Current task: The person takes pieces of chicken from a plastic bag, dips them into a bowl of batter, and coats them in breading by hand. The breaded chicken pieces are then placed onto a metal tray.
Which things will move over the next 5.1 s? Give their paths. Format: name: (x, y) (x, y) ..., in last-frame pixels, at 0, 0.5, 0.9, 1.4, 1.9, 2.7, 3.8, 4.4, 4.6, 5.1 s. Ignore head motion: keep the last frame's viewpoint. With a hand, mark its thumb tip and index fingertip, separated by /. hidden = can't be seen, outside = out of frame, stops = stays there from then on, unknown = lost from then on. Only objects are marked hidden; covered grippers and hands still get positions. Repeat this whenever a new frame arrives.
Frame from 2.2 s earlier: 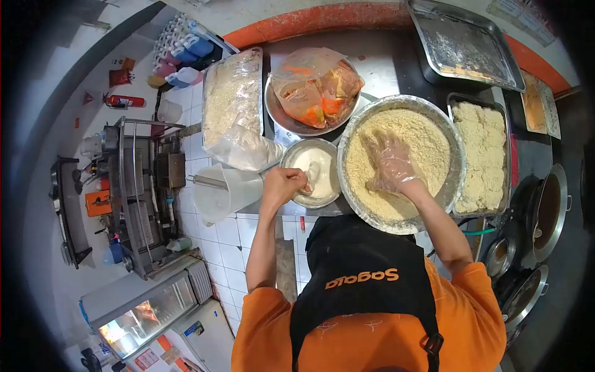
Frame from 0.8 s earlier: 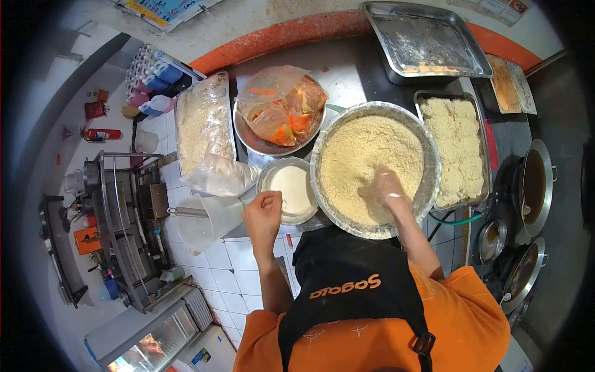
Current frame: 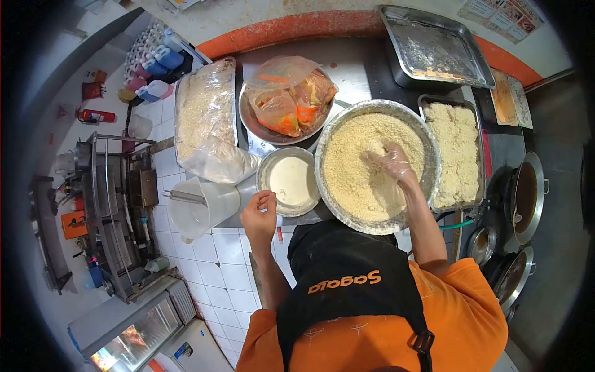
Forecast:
chicken piece: hidden (367, 161) (370, 161) (373, 162) (377, 162) (459, 183) (477, 190) hidden hidden hidden
chicken piece: hidden hidden hidden hidden hidden hidden hidden (282, 96) (267, 86) (314, 150)
left hand: (271, 196)/(268, 194) (277, 192)/(273, 190) (279, 189)/(274, 187) (281, 188)/(275, 186) (283, 188)/(277, 185) (280, 183)/(274, 180) (282, 115)/(277, 114) (281, 98)/(272, 93) (261, 82)/(257, 88) (308, 148)/(310, 148)
right hand: (367, 154)/(375, 148) (375, 203)/(390, 184) (368, 194)/(379, 184) (378, 167)/(371, 145) (368, 158)/(374, 152) (462, 168)/(459, 166) (501, 204)/(499, 199) (493, 185)/(490, 177) (486, 167)/(482, 159) (318, 147)/(315, 137)

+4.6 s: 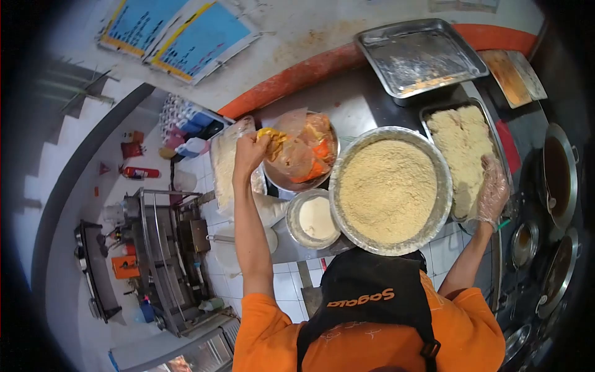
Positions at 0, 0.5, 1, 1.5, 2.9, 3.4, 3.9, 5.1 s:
chicken piece: (273, 142) (313, 191) (310, 205) (299, 214) (301, 221) (303, 218) (369, 181) hidden
left hand: (269, 139)/(268, 144) (309, 190)/(314, 189) (297, 209)/(294, 201) (300, 215)/(295, 209) (298, 221)/(290, 220) (301, 216)/(290, 215) (351, 194)/(340, 189) (301, 227)/(300, 227)
right hand: (490, 163)/(486, 155) (314, 188)/(313, 180) (317, 182)/(316, 185) (350, 179)/(346, 178) (380, 194)/(377, 180) (374, 213)/(368, 190) (400, 206)/(409, 192) (378, 184)/(387, 164)

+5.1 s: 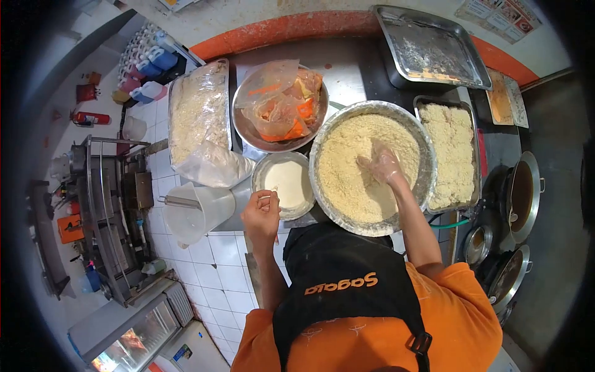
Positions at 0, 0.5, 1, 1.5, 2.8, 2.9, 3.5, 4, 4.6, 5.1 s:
chicken piece: hidden (358, 161) hidden hidden (462, 136) (462, 124) (464, 119) (464, 119) (464, 119) hidden
chicken piece: hidden hidden hidden hidden hidden hidden hidden hidden (250, 95) (292, 169)
left hand: (274, 194)/(272, 194) (276, 193)/(272, 192) (277, 190)/(275, 191) (277, 191)/(273, 192) (278, 189)/(274, 191) (277, 189)/(273, 191) (249, 159)/(241, 158) (277, 111)/(285, 98) (257, 94)/(257, 92) (275, 165)/(274, 159)
right hand: (361, 158)/(373, 140) (366, 176)/(378, 151) (362, 192)/(372, 181) (373, 167)/(366, 141) (472, 130)/(465, 133) (472, 120)/(466, 124) (468, 118)/(470, 120) (473, 154)/(476, 149) (420, 166)/(418, 154) (305, 165)/(299, 156)

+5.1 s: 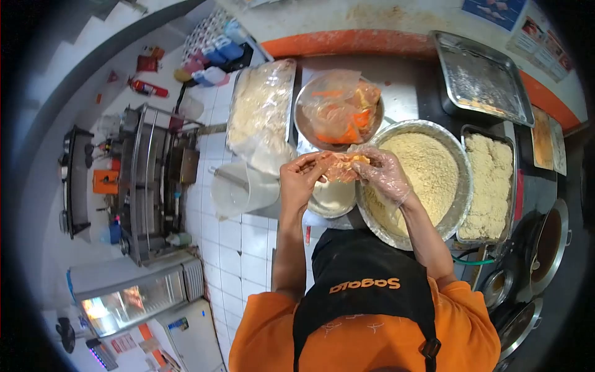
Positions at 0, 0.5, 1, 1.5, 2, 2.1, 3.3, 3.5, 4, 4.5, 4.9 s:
chicken piece: (342, 166) (334, 187) (327, 182) (320, 184) (358, 177) (393, 171) hidden hidden (399, 178) (405, 177) (410, 177)
left hand: (327, 160)/(327, 155) (339, 193)/(334, 186) (327, 180)/(321, 177) (316, 179)/(309, 179) (360, 176)/(351, 168) (382, 168)/(372, 163) (321, 192)/(318, 193) (324, 195)/(320, 196) (321, 192)/(318, 191) stops
right hand: (354, 165)/(350, 157) (388, 164)/(384, 155) (384, 186)/(391, 150) (394, 180)/(397, 157) (398, 209)/(398, 189) (418, 203)/(428, 181) (413, 175)/(421, 154) (404, 172)/(416, 163) (406, 199)/(422, 180) (395, 210)/(409, 201) (412, 183)/(409, 154)

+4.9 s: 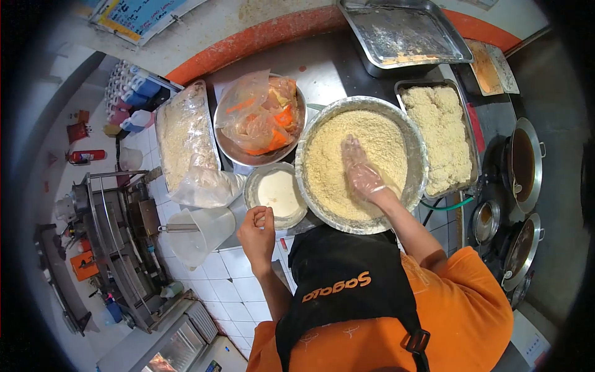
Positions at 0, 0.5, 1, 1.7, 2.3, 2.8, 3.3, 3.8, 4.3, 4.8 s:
chicken piece: (355, 157) (361, 154) (423, 121) (421, 100) (421, 100) (421, 100) hidden hidden hidden hidden
chicken piece: hidden hidden hidden hidden hidden hidden (237, 119) (240, 112) (258, 140) (277, 183)
left hand: (268, 209)/(264, 209) (269, 207)/(265, 208) (266, 208)/(263, 209) (234, 185)/(228, 184) (251, 134)/(256, 132) (258, 137)/(258, 137) (233, 116)/(229, 112) (233, 121)/(232, 111) (253, 134)/(257, 128) (263, 181)/(261, 173)
right hand: (358, 164)/(344, 138) (350, 152)/(354, 143) (442, 115)/(442, 118) (457, 124)/(458, 119) (463, 146)/(463, 137) (419, 160)/(416, 147) (380, 150)/(372, 138) (260, 123)/(256, 118) (260, 130)/(266, 122) (293, 175)/(286, 159)

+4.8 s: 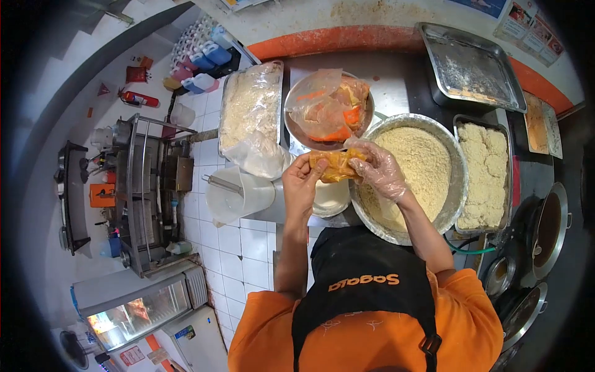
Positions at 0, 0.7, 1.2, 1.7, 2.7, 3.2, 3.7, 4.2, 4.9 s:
chicken piece: (336, 166) (318, 189) (323, 181) (317, 181) (401, 166) (399, 170) (407, 165) (416, 159) hidden
left hand: (324, 161)/(323, 154) (324, 191)/(320, 188) (322, 179)/(318, 178) (311, 184)/(305, 182) (378, 167)/(370, 160) (336, 172)/(329, 170) (322, 183)/(318, 184) (316, 186)/(313, 186) (322, 186)/(318, 186)
right hand: (353, 163)/(350, 148) (414, 173)/(411, 163) (391, 188)/(391, 163) (390, 184)/(389, 154) (422, 195)/(432, 180) (396, 195)/(406, 193) (405, 173)/(408, 155) (408, 170)/(420, 150) (397, 207)/(408, 199)

